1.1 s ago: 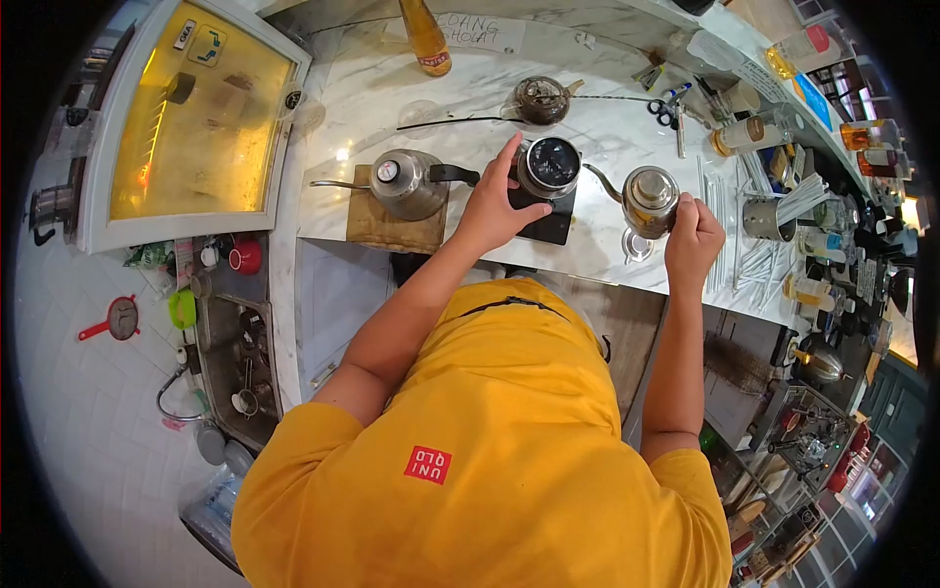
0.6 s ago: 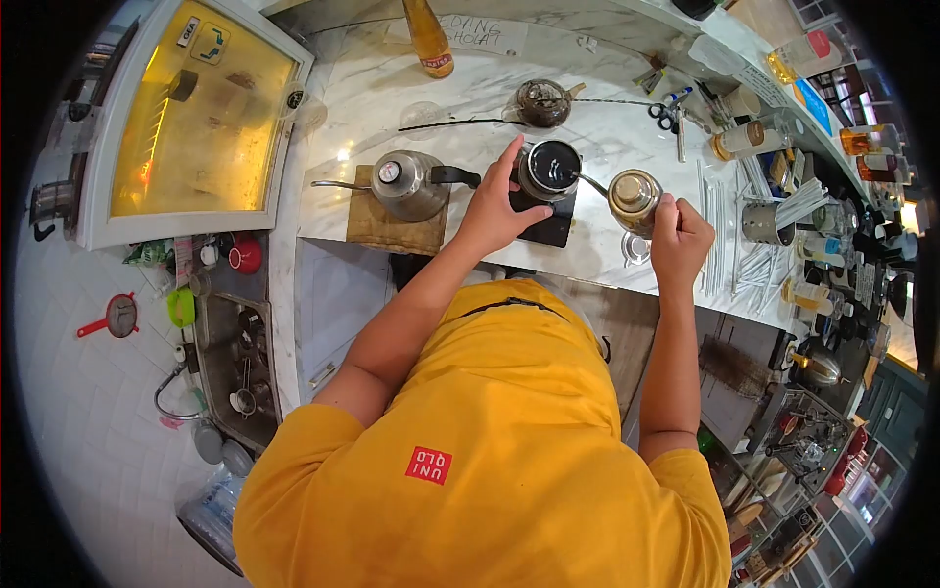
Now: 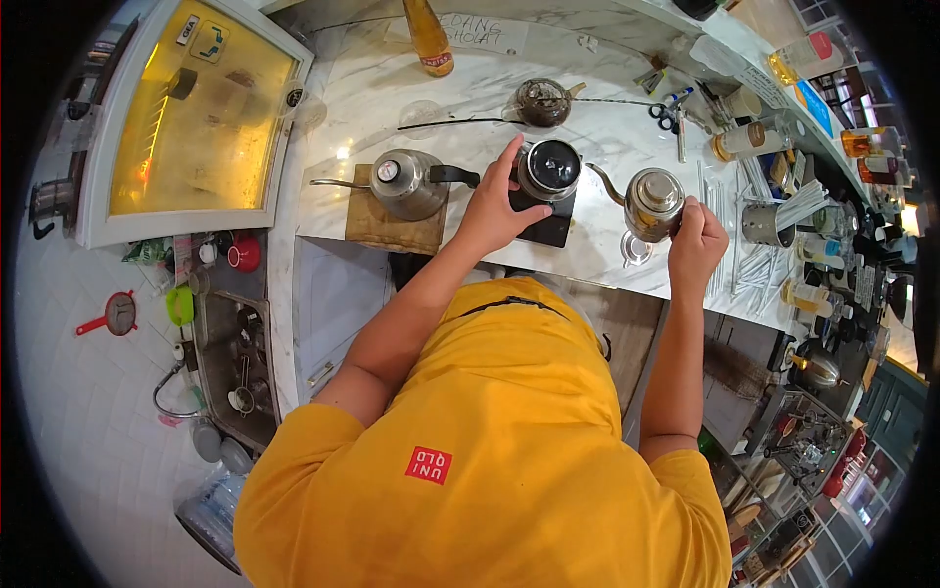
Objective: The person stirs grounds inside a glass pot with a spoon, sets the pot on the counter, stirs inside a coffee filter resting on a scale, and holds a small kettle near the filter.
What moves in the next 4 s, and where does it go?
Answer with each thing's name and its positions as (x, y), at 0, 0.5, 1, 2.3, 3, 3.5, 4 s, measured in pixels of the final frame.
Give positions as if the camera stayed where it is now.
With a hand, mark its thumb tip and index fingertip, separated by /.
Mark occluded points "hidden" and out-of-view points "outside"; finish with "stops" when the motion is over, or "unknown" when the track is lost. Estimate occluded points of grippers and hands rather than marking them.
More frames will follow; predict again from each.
small steel gooseneck kettle: (654, 203) (635, 193) (649, 192) (639, 204) (650, 201) (630, 194) (648, 199)
right hand: (690, 198)/(682, 229) (666, 188)/(667, 218) (687, 189)/(675, 213) (660, 208)/(668, 242) (677, 204)/(675, 235) (653, 197)/(656, 229) (677, 202)/(674, 232)

